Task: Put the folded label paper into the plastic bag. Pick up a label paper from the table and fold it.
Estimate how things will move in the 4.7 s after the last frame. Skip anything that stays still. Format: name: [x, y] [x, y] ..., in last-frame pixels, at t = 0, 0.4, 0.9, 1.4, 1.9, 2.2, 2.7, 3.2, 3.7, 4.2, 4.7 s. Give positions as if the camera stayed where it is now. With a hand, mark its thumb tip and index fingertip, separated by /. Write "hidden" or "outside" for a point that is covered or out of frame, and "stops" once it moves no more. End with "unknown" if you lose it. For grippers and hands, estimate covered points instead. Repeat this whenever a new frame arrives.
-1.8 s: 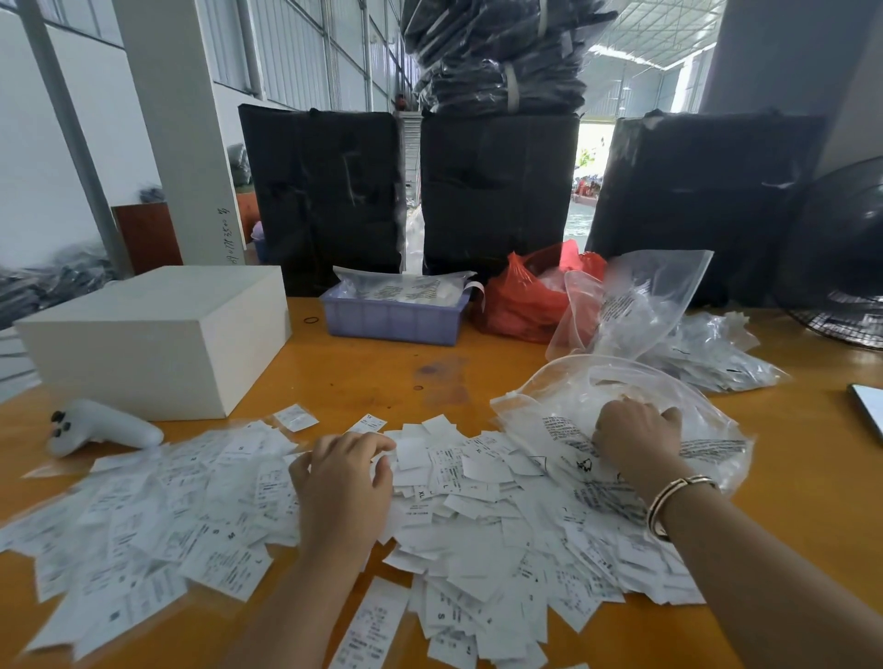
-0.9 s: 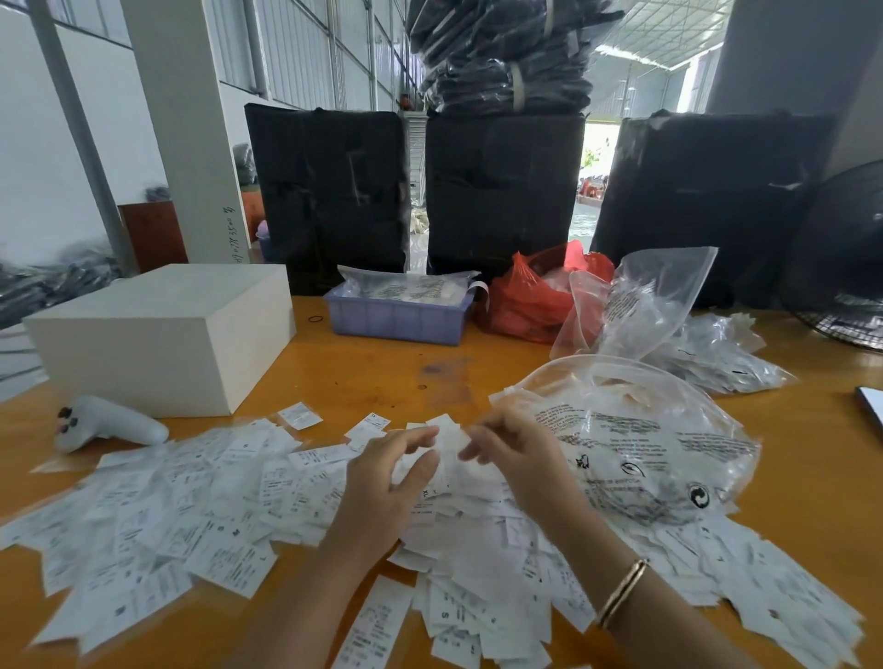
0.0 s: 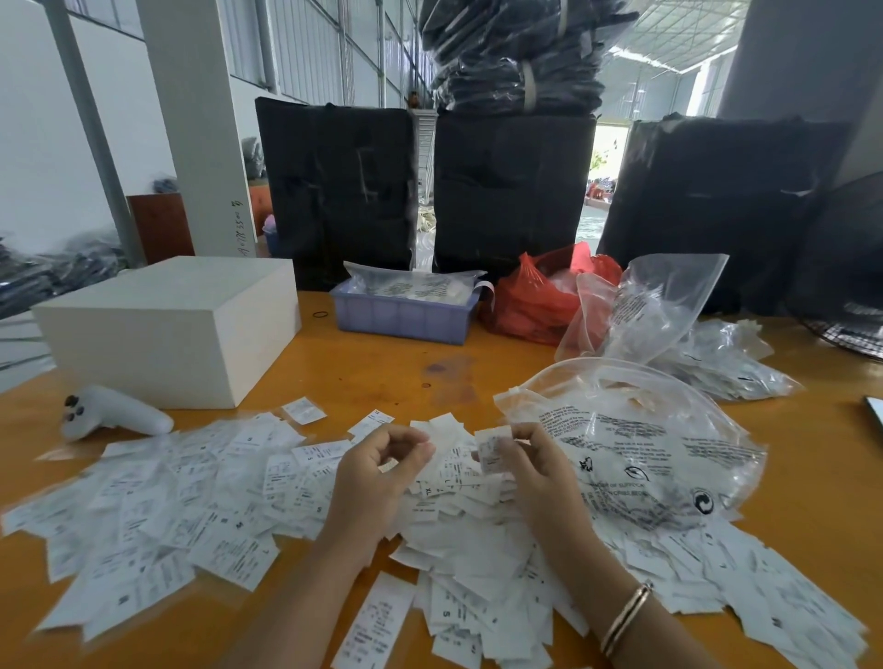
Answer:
white printed label: [494, 454] [490, 450] [486, 430] [472, 444] [446, 482] [424, 465] [352, 488] hidden hidden hidden hidden
small clear plastic sleeve: [426, 455] [437, 473] [436, 472] [435, 473] [443, 483] [422, 465] [352, 488] hidden hidden hidden hidden
small clear plastic sleeve: hidden hidden hidden hidden hidden hidden hidden hidden [459, 452] [426, 411] [413, 429]
left hand: [430, 444]/[426, 440] [451, 464]/[448, 457] [451, 465]/[449, 456] [444, 456]/[443, 452] [446, 454]/[455, 452] [415, 436]/[421, 430] [353, 449]/[353, 430] [410, 459]/[423, 456] [466, 469]/[463, 449] [404, 440]/[406, 432] [405, 436]/[405, 431]
right hand: [497, 438]/[491, 441] [491, 444]/[491, 431] [494, 442]/[508, 420] [485, 454]/[490, 430] [458, 471]/[450, 469] [483, 465]/[455, 448] [600, 429]/[605, 422] [607, 403]/[599, 408] [461, 451]/[456, 428] [463, 469]/[444, 447] [489, 456]/[477, 459]

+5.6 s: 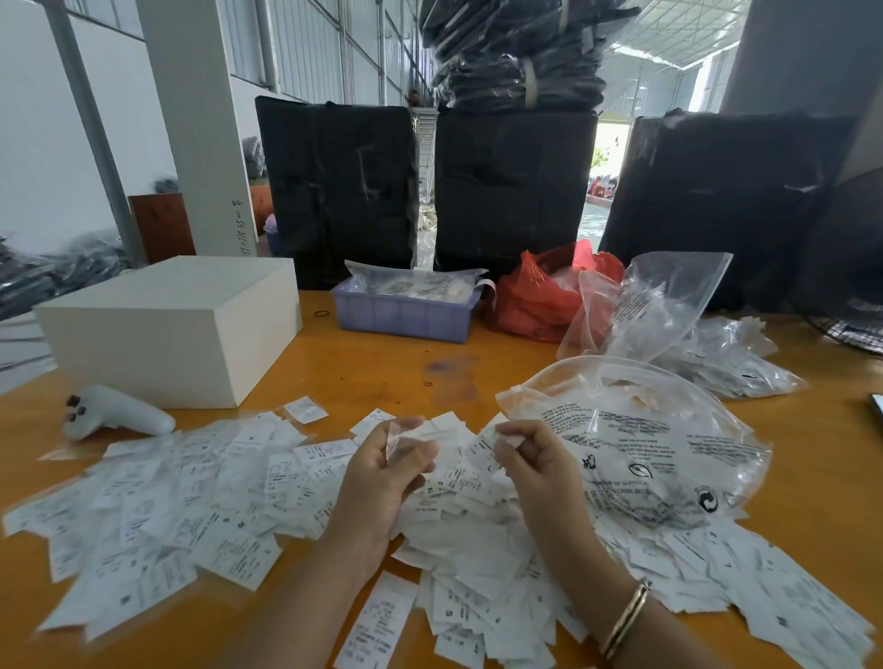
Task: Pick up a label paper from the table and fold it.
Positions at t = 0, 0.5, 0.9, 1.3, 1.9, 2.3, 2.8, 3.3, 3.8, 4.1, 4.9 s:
white printed label: [490, 441] [488, 444] [480, 450] [456, 470] [448, 474] [458, 475] [493, 425] [486, 429] [479, 444] [464, 456] [476, 444]
small clear plastic sleeve: [410, 440] [411, 447] [416, 449] [435, 462] [438, 466] [445, 478] [422, 464] [419, 462] [427, 473] stops
left hand: [438, 441]/[427, 418] [443, 445]/[429, 417] [438, 444]/[430, 421] [449, 454]/[441, 427] [444, 444]/[435, 419] [453, 454]/[462, 457] [438, 444]/[438, 438] [425, 427]/[435, 433] [437, 444]/[450, 448] [438, 442]/[442, 464] [435, 437]/[449, 450]
right hand: [495, 440]/[493, 430] [492, 441]/[496, 435] [485, 445]/[491, 444] [463, 459]/[464, 458] [450, 458]/[441, 450] [455, 465]/[455, 475] [501, 441]/[505, 411] [494, 444]/[499, 406] [496, 443]/[490, 425] [482, 456]/[472, 437] [492, 447]/[485, 427]

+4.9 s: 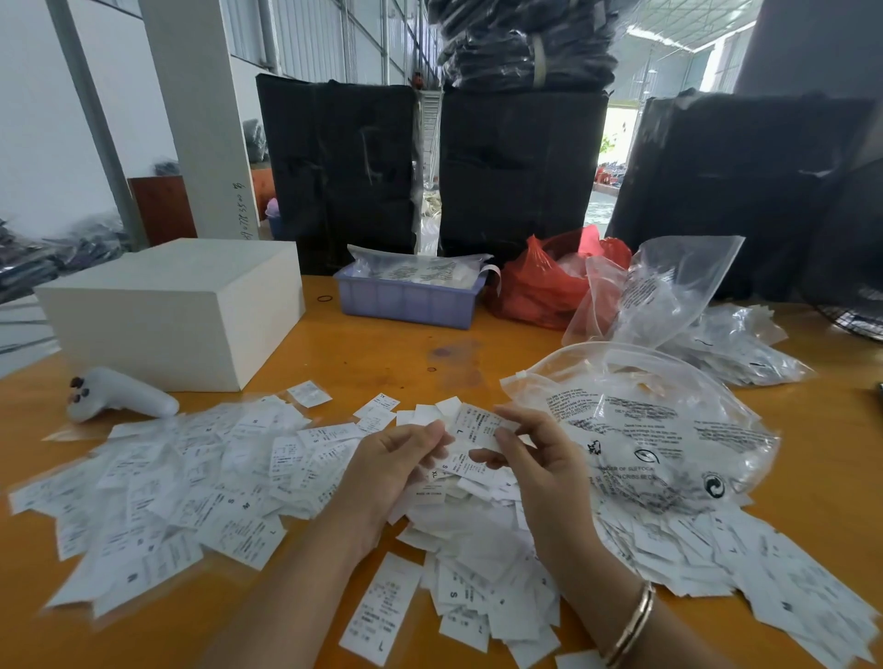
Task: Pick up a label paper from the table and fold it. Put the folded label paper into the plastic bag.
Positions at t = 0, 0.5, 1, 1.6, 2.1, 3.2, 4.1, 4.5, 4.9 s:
white printed label: [481, 429] [500, 418] [494, 415] [468, 448] [454, 468] hidden hidden hidden hidden
small clear plastic sleeve: [433, 457] [434, 456] [432, 457] [439, 462] [452, 470] hidden hidden hidden hidden
small clear plastic sleeve: hidden hidden hidden hidden hidden hidden [464, 441] [431, 442] [436, 429]
left hand: [440, 421]/[454, 435] [439, 423]/[453, 434] [441, 424]/[455, 437] [448, 431]/[454, 436] [464, 447]/[461, 438] [406, 448]/[424, 430] [467, 445]/[467, 429] [428, 424]/[436, 432] [421, 413]/[438, 427]
right hand: [498, 432]/[491, 411] [511, 424]/[507, 403] [510, 420]/[505, 405] [492, 438]/[475, 417] [463, 445]/[457, 452] [621, 418]/[612, 423] [468, 439]/[463, 421] [459, 463]/[462, 446] [467, 460]/[460, 460]

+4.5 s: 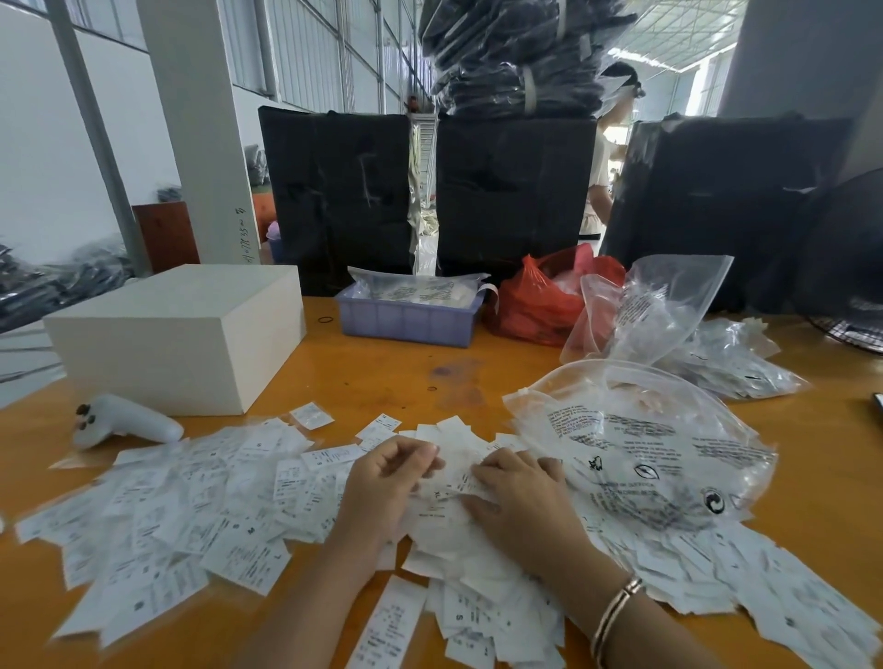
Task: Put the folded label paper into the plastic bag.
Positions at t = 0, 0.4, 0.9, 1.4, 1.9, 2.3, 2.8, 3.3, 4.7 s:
white printed label: hidden hidden [481, 455] [493, 449] [513, 450] [502, 445] [509, 448] [486, 460] [483, 451]
small clear plastic sleeve: [433, 462] [437, 450] [435, 455] [448, 465] [440, 470] [445, 477] [445, 483] stops
left hand: [429, 445]/[438, 452] [422, 434]/[439, 448] [433, 450]/[430, 433] [462, 463]/[455, 452] [433, 445]/[436, 446] [456, 463]/[445, 461] [459, 471]/[447, 469] [459, 467]/[449, 469] [461, 464]/[457, 467]
right hand: [461, 483]/[464, 465] [469, 479]/[461, 479] [504, 458]/[478, 459] [484, 450]/[478, 457] [512, 464]/[498, 452] [512, 459]/[495, 427] [503, 443]/[506, 418] [495, 457]/[479, 435] [470, 467]/[469, 454]

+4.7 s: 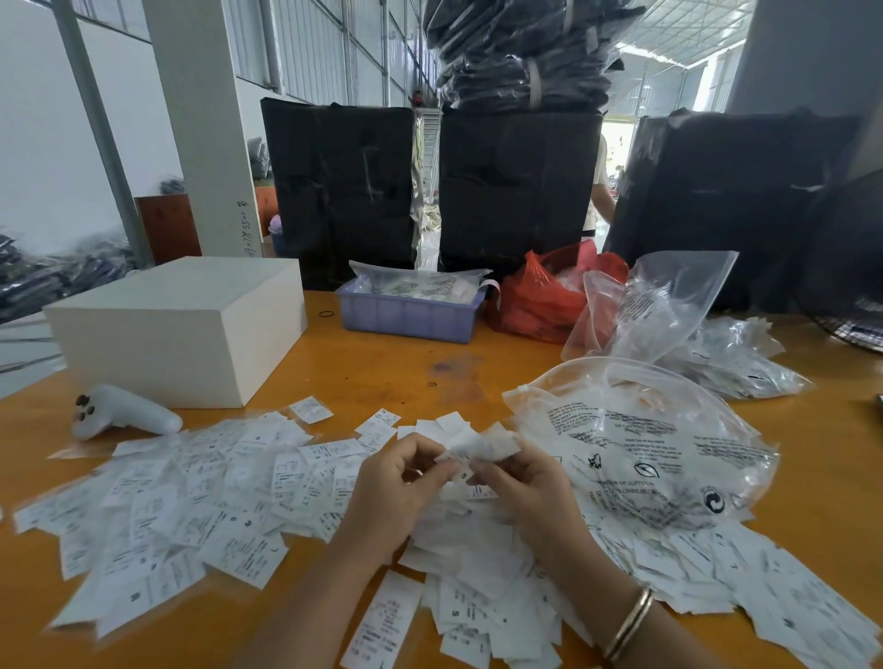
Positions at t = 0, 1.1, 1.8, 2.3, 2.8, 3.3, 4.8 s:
white printed label: [481, 447] [503, 436] [508, 435] [513, 432] [494, 446] [518, 424] [484, 457]
small clear plastic sleeve: [447, 480] [444, 476] [458, 514] [454, 530] [443, 466] [434, 461] [441, 472]
left hand: [460, 460]/[456, 463] [457, 459]/[450, 447] [470, 496]/[467, 502] [475, 529]/[471, 525] [437, 441]/[444, 448] [449, 452]/[443, 433] [450, 450]/[449, 444]
right hand: [469, 463]/[468, 450] [493, 441]/[490, 439] [501, 441]/[494, 435] [506, 438]/[502, 441] [465, 461]/[472, 478] [513, 435]/[501, 439] [482, 461]/[496, 482]

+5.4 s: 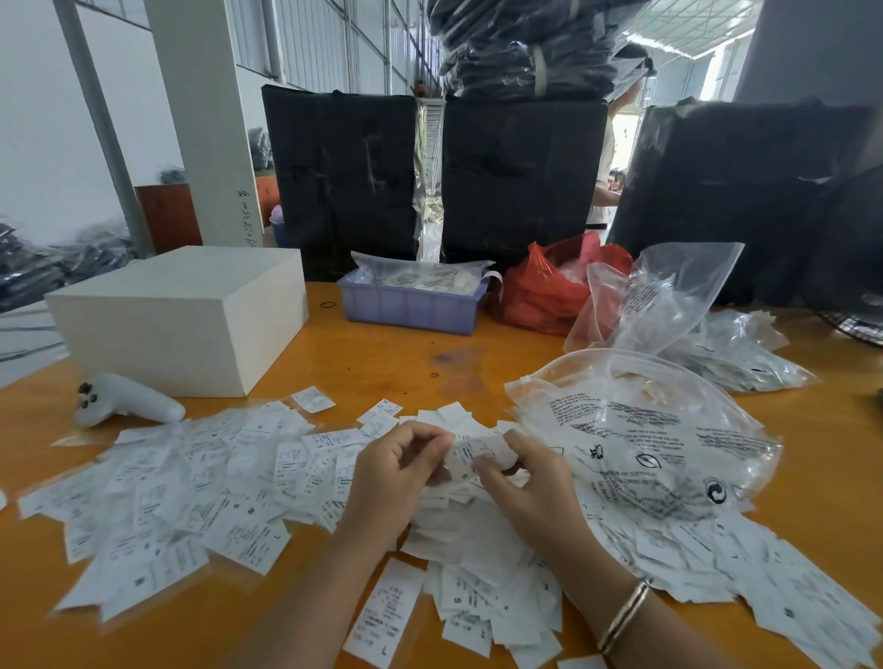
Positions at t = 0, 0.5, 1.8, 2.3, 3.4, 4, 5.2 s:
white printed label: [480, 454] [484, 466] [497, 450] [479, 469] [449, 455] [388, 443] hidden
small clear plastic sleeve: [447, 465] [451, 469] [453, 465] [453, 470] [447, 459] [388, 443] hidden
left hand: [450, 438]/[453, 439] [458, 446]/[456, 440] [446, 432]/[453, 453] [452, 434]/[452, 457] [449, 443]/[447, 433] [396, 414]/[396, 409] [455, 474]/[468, 477]
right hand: [476, 457]/[497, 478] [461, 468]/[469, 488] [477, 437]/[481, 462] [451, 458]/[467, 488] [454, 457]/[452, 448] [509, 403]/[499, 391] [637, 390]/[636, 413]

